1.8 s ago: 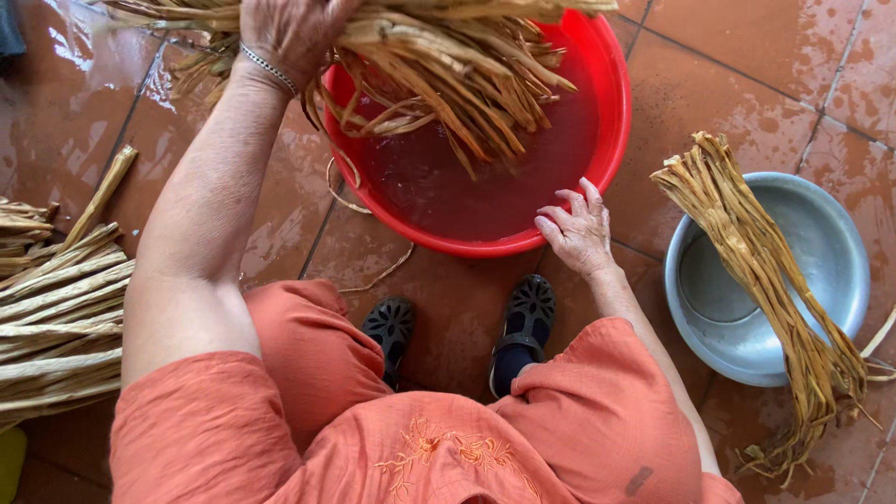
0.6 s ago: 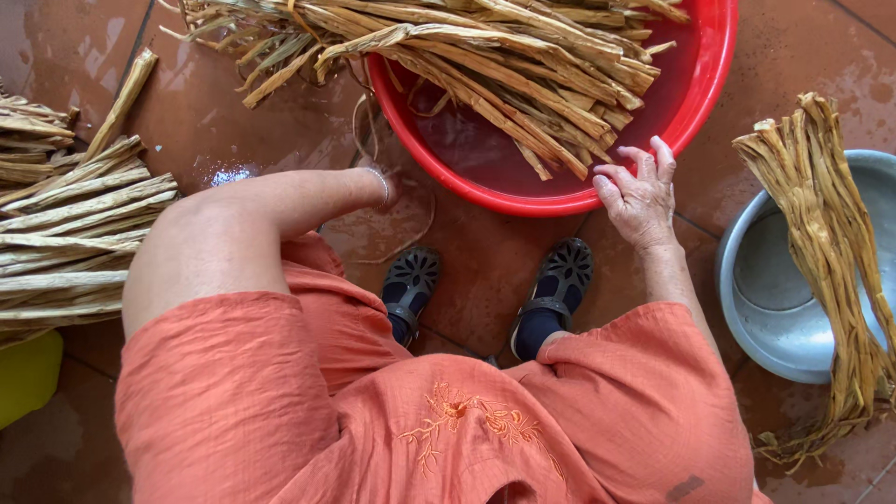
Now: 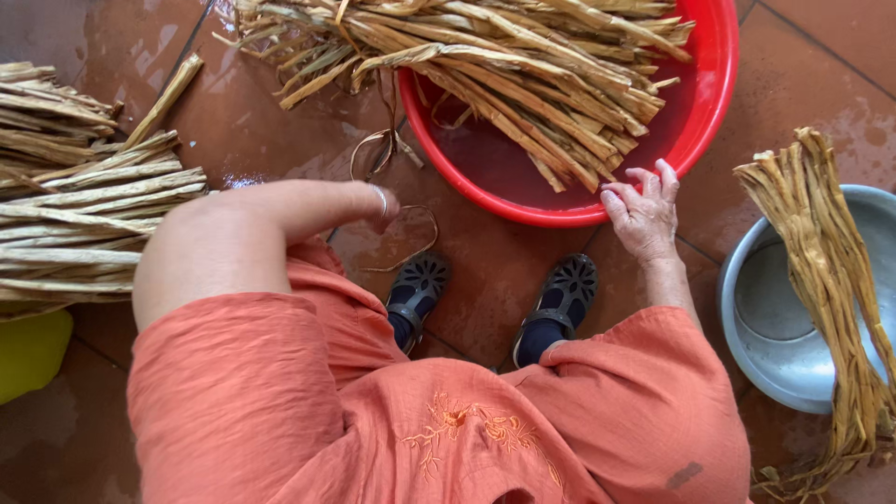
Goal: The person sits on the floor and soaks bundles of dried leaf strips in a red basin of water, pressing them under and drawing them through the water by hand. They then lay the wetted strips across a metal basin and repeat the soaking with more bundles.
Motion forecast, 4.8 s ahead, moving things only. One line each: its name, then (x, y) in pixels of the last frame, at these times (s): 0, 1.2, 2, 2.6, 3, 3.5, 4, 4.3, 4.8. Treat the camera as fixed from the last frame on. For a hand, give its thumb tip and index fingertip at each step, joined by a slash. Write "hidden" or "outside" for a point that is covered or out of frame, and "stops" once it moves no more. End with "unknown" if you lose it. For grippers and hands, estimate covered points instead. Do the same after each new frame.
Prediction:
small bunch of dried leaf strips: (406, 203) (541, 102) (517, 171) (584, 161) (582, 169) (584, 180) (555, 182) (561, 189) (602, 210)
left hand: (379, 234)/(385, 229) (523, 7)/(530, 1) (482, 157)/(481, 154) (585, 170)/(588, 165) (574, 171)/(567, 162) (572, 186)/(567, 192) (601, 181)/(601, 186) (598, 190)/(579, 202) (586, 207)/(579, 211)
right hand: (606, 198)/(609, 190) (615, 153)/(611, 135) (580, 182)/(580, 176) (606, 166)/(606, 160) (605, 170)/(599, 180) (623, 178)/(613, 180) (619, 178)/(601, 168) (624, 176)/(598, 171) (742, 189)/(721, 189)

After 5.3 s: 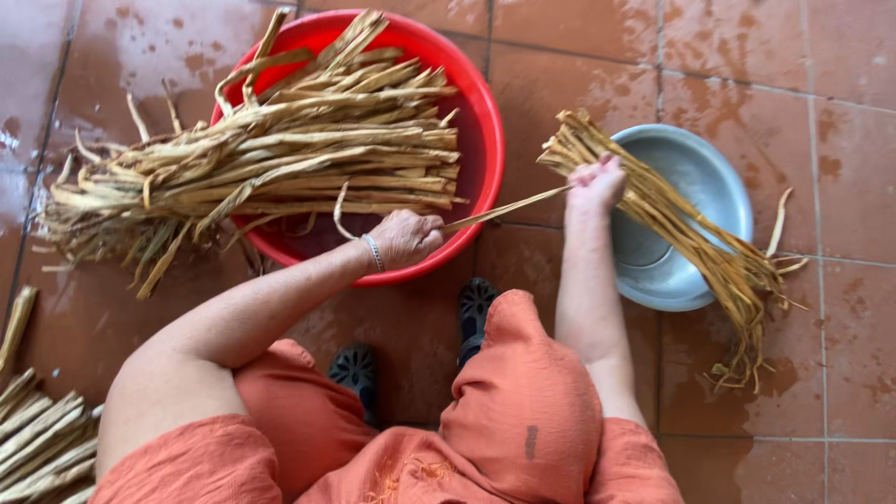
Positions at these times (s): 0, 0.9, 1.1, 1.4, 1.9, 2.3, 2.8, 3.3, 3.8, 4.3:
small bunch of dried leaf strips: (462, 224) (415, 239) (428, 240) (433, 249) (473, 220) (486, 217) (484, 218) (469, 222) (447, 224) (455, 226)
left hand: (435, 234)/(430, 237) (386, 227)/(390, 218) (416, 230)/(410, 222) (446, 207)/(446, 207) (469, 228)/(466, 231) (450, 234)/(449, 231) (373, 256)/(373, 253) (392, 219)/(393, 210) (446, 202)/(444, 199) (474, 187)/(476, 191)
right hand: (628, 145)/(611, 149) (446, 210)/(434, 209) (462, 206)/(449, 209) (477, 200)/(467, 202) (510, 188)/(499, 195) (587, 175)/(579, 178) (636, 172)/(617, 176) (580, 158)/(571, 151) (490, 183)/(489, 186) (475, 185)/(468, 173)

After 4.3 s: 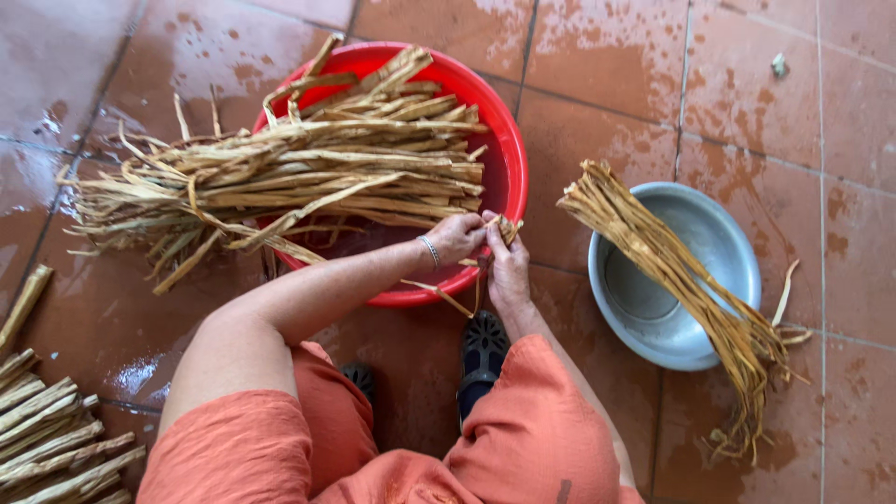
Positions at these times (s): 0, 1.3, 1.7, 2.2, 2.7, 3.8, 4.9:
small bunch of dried leaf strips: (469, 263) (506, 239) (494, 247) (492, 257) (487, 264) (435, 262) (405, 290)
left hand: (493, 227)/(494, 231) (500, 248)/(492, 250) (472, 262)/(468, 262) (433, 277)/(429, 274) (400, 285)/(394, 278) (413, 190)/(416, 180) (437, 250)/(437, 262)
right hand: (494, 226)/(488, 214) (577, 191)/(567, 199) (616, 200)/(605, 206) (664, 224)/(660, 224) (695, 242)/(689, 237) (478, 231)/(470, 235) (452, 240)/(437, 239)

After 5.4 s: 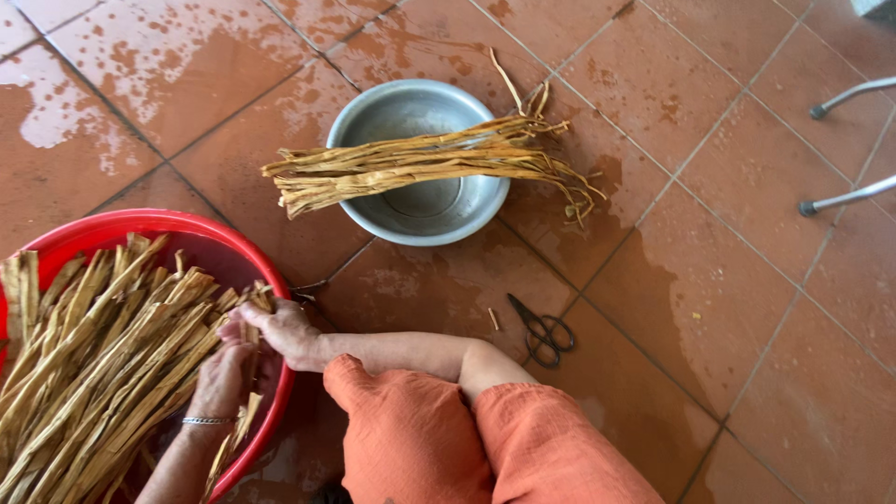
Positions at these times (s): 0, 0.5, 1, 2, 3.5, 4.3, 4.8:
small bunch of dried leaf strips: (249, 392) (260, 375) (270, 340) (274, 297) (274, 321) (264, 330) (271, 313)
left hand: (246, 347)/(262, 353) (253, 349)/(265, 369) (264, 360)/(271, 365) (219, 424)/(224, 422) (263, 350)/(254, 343) (245, 274)/(262, 286) (250, 262)/(261, 257)
right hand: (240, 308)/(229, 321) (258, 295)/(248, 304) (298, 222)/(292, 236) (364, 135)/(354, 138) (252, 301)/(247, 298) (235, 267)/(227, 277) (251, 232)/(247, 246)

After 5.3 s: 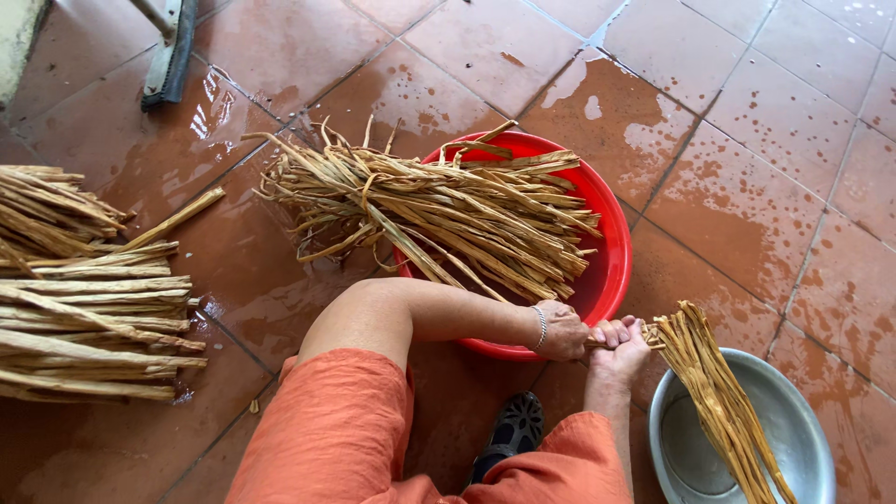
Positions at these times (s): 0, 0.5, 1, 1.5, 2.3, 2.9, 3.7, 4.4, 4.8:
small bunch of dried leaf strips: (577, 337) (578, 336) (589, 342) (568, 351) (522, 364) (524, 353) (574, 344) (587, 345) (592, 357)
left hand: (575, 350)/(562, 345) (558, 343)/(545, 338) (485, 313)/(477, 307) (434, 303)/(433, 289) (529, 311)/(528, 312) (569, 332)/(574, 337) (557, 353)/(540, 347) (480, 324)/(479, 314) (424, 303)/(424, 298)
right hand: (646, 317)/(635, 321) (678, 325)/(667, 328) (756, 390)/(750, 390) (720, 370)/(696, 363) (581, 339)/(580, 332) (582, 328)/(572, 319) (678, 350)/(668, 348) (763, 404)/(759, 411) (795, 432)/(781, 428)

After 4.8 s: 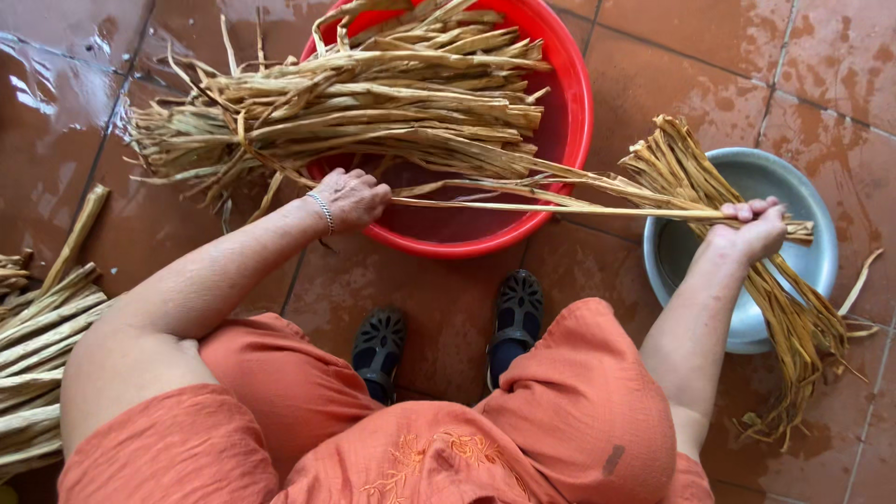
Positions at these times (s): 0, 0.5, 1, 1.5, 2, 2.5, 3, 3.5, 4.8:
small bunch of dried leaf strips: (574, 197) (541, 199) (516, 195) (487, 215) (480, 221) (478, 212) (482, 222) (494, 223) (527, 214)
left hand: (381, 209)/(379, 203) (445, 238)/(455, 181) (428, 183)/(428, 181) (424, 207)/(423, 193) (442, 172)/(440, 167) (464, 196)/(464, 189) (511, 187)/(517, 181) (498, 207)/(502, 202) (406, 213)/(404, 211)
right hand: (797, 194)/(782, 196) (624, 151)/(622, 147) (462, 204)/(458, 192) (494, 179)/(491, 180) (495, 177)/(487, 185) (511, 172)/(505, 167) (525, 181)/(511, 174) (560, 190)/(548, 189) (726, 233)/(717, 231)

